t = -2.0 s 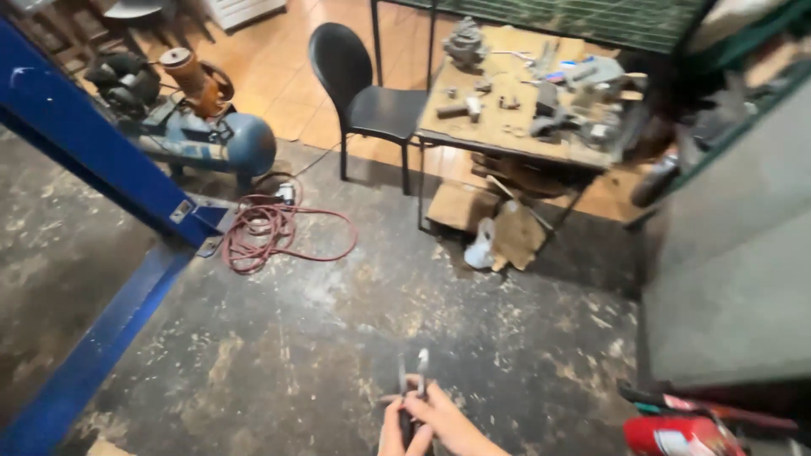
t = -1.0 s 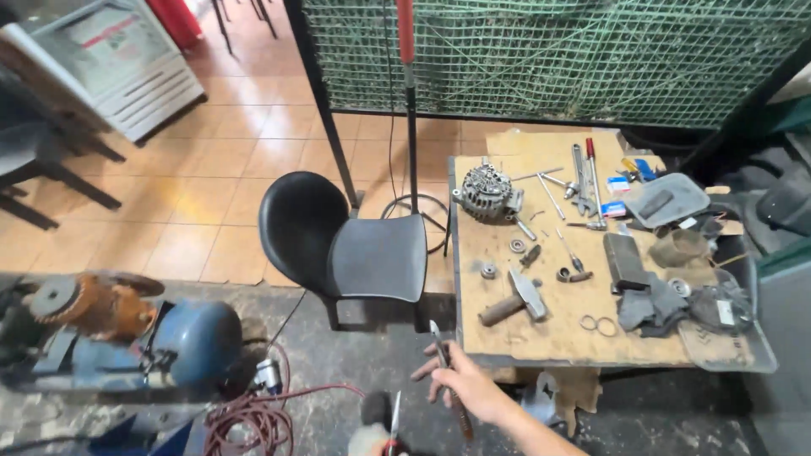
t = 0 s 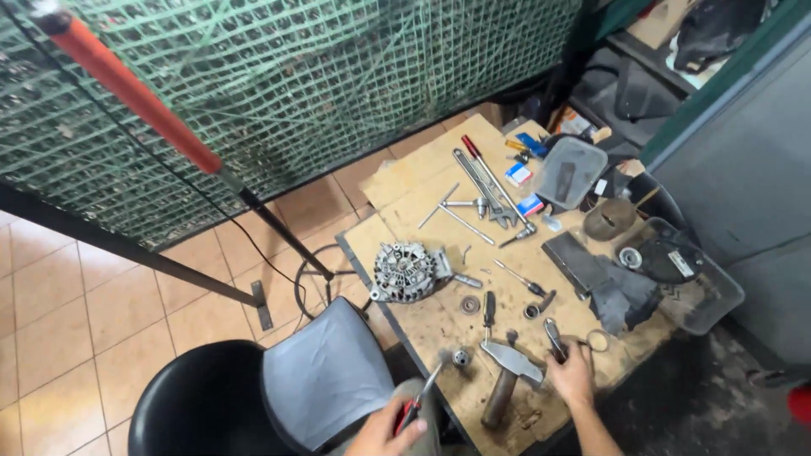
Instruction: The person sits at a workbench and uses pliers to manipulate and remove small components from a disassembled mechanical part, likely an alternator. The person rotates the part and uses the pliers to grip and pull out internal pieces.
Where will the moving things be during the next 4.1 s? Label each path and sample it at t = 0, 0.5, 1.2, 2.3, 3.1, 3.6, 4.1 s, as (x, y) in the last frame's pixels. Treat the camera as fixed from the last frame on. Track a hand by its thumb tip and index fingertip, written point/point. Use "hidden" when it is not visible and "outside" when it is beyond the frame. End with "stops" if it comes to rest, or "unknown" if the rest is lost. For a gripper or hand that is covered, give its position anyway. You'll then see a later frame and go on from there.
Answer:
red-handled needle-nose pliers: (416, 404) (490, 336) (514, 285) (363, 326) (377, 333) (394, 337) (437, 328)
brown-handled cutting pliers: (558, 346) (557, 342) (567, 351) (493, 290) stops
left hand: (425, 420)/(420, 405) (497, 351)/(488, 345) (500, 293)/(508, 287) (332, 313)/(358, 319) (363, 287)/(397, 266) (386, 298)/(405, 266) (397, 302)/(407, 263)
right hand: (545, 351)/(559, 339) (548, 345)/(564, 337) (555, 355)/(570, 341) (358, 351)/(389, 336) (364, 333)/(373, 325) (388, 335)/(384, 339) (437, 334)/(445, 329)

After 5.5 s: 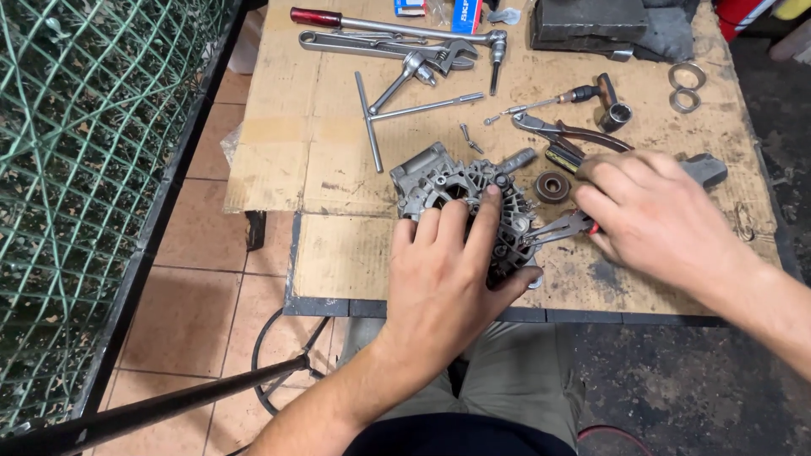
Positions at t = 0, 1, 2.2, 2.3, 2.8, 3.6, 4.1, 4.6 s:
red-handled needle-nose pliers: (583, 224) (582, 228) (551, 330) (545, 334) (539, 334) (529, 335) (507, 342) (523, 322)
silver alternator: (466, 215) (473, 218) (492, 244) (494, 244) (518, 238) (529, 238) (530, 244) (535, 238)
left hand: (537, 270)/(490, 192) (529, 245)/(491, 216) (517, 268)/(548, 224) (512, 270)/(553, 227) (523, 274)/(560, 225) (528, 274)/(563, 228) (529, 277)/(565, 231) (553, 255)/(568, 196)
right hand: (585, 242)/(586, 193) (587, 244)/(597, 210) (562, 348)/(530, 369) (556, 353)/(525, 374) (553, 351)/(518, 376) (535, 356)/(519, 381) (505, 364)/(486, 384) (517, 343)/(503, 365)

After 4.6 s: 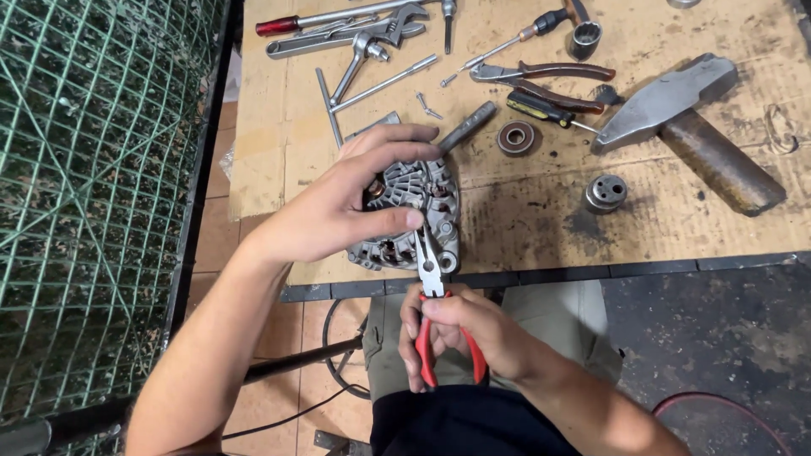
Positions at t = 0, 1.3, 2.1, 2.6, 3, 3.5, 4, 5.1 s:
red-handled needle-nose pliers: (433, 290) (510, 218) (432, 168) (408, 167) (390, 195) (379, 203) (387, 200) (398, 203)
silver alternator: (404, 206) (381, 200) (372, 207) stops
left hand: (420, 221)/(442, 156) (429, 230)/(342, 202) (390, 248)/(333, 198) (385, 246)/(331, 196) (388, 247)/(333, 196) (404, 252)/(330, 192) (409, 241)/(312, 179) (407, 239)/(307, 180)
right hand: (424, 312)/(415, 334) (522, 233)/(517, 204) (435, 99)/(385, 109) (411, 106)/(364, 127) (385, 137)/(362, 129) (373, 123)/(352, 127) (370, 126)/(351, 123) (381, 129)/(394, 127)

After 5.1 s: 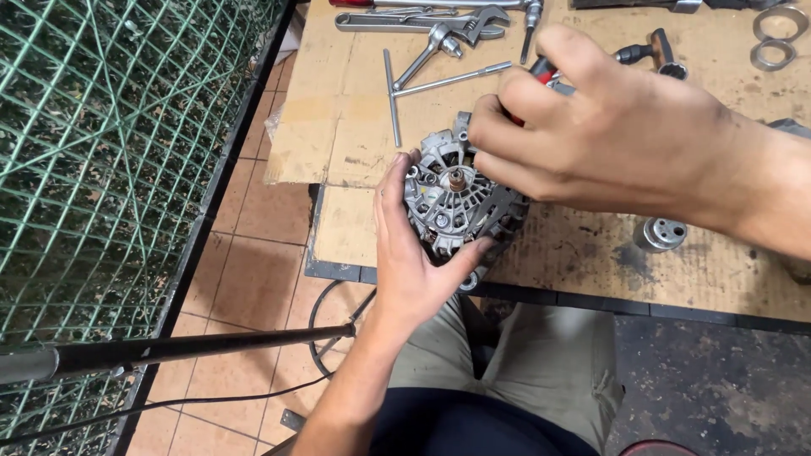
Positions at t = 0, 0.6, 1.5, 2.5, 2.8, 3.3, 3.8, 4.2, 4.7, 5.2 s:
red-handled needle-nose pliers: (504, 200) (505, 201) (507, 205) (509, 200) (508, 201) (538, 182) (575, 178) (552, 227) (532, 232) (531, 235)
left hand: (487, 237)/(399, 157) (485, 237)/(397, 159) (497, 250)/(398, 156) (494, 234)/(398, 159) (494, 235)/(399, 159) (494, 250)/(408, 163) (462, 249)/(420, 149) (485, 267)/(403, 157) (486, 257)/(403, 157) (485, 259)/(403, 158)
right hand: (510, 122)/(520, 123) (520, 126)/(550, 144) (509, 127)/(547, 142) (529, 130)/(563, 158) (533, 128)/(561, 158) (558, 103)/(589, 128) (625, 129)/(632, 142) (578, 222)/(607, 224) (567, 212)/(571, 235) (555, 231)/(555, 228)

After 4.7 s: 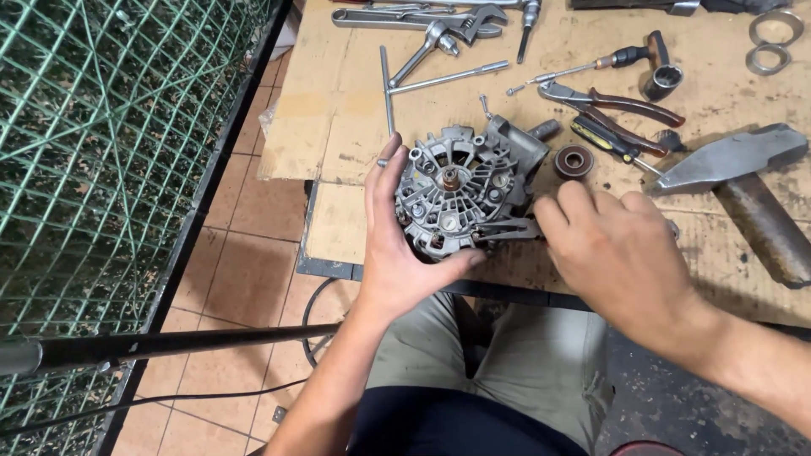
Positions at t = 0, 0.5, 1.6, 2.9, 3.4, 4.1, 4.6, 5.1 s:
red-handled needle-nose pliers: (528, 228) (528, 231) (535, 233) (524, 238) (527, 234) (521, 243) (533, 262) (542, 247)
silver alternator: (459, 191) (458, 190) (459, 190) (483, 182) stops
left hand: (482, 252)/(401, 149) (481, 254)/(401, 151) (476, 246)/(405, 150) (479, 231)/(411, 151) stops
right hand: (565, 209)/(568, 232) (551, 228)/(552, 224) (535, 249)/(553, 226) (528, 254)/(536, 211) (542, 237)/(544, 213) (536, 254)/(530, 237) (535, 289)/(530, 262) (546, 267)/(572, 247)

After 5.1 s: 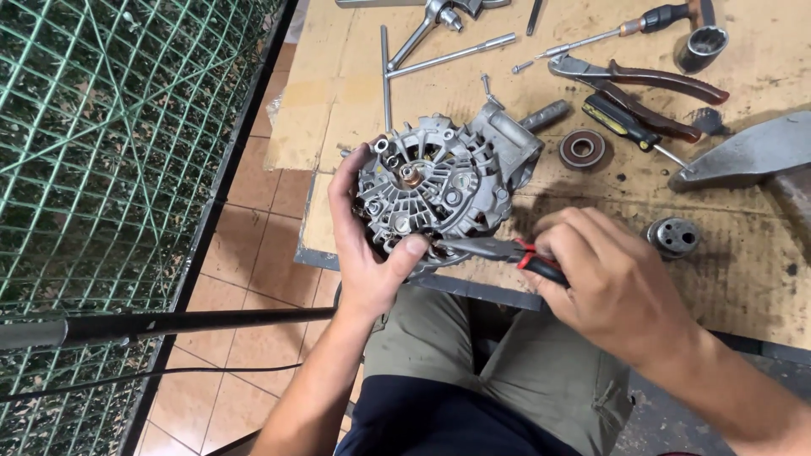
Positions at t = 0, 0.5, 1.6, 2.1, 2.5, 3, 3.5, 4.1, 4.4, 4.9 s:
red-handled needle-nose pliers: (521, 255) (521, 238) (507, 240) (508, 235) (504, 238) (511, 247) (526, 229) (536, 223) (538, 216) (540, 209)
silver alternator: (428, 189) (430, 188) (430, 186) (428, 186) (427, 190) (427, 192) (415, 191) stops
left hand: (418, 240)/(359, 153) (418, 241)/(360, 153) (417, 239)/(359, 152) (414, 239)/(359, 154) (412, 239)/(357, 154) (418, 237)/(356, 158) (440, 247)/(346, 167) (453, 239)/(342, 169) (445, 237)/(353, 165) (443, 235)/(371, 190)
right hand: (526, 276)/(551, 257) (534, 245)/(553, 237) (513, 245)/(531, 232) (528, 213)/(522, 195) (525, 210)/(556, 224) (532, 218)/(558, 237) (553, 196)/(546, 192) (584, 188)/(555, 187) (574, 175)/(543, 175) (587, 179)/(535, 166)

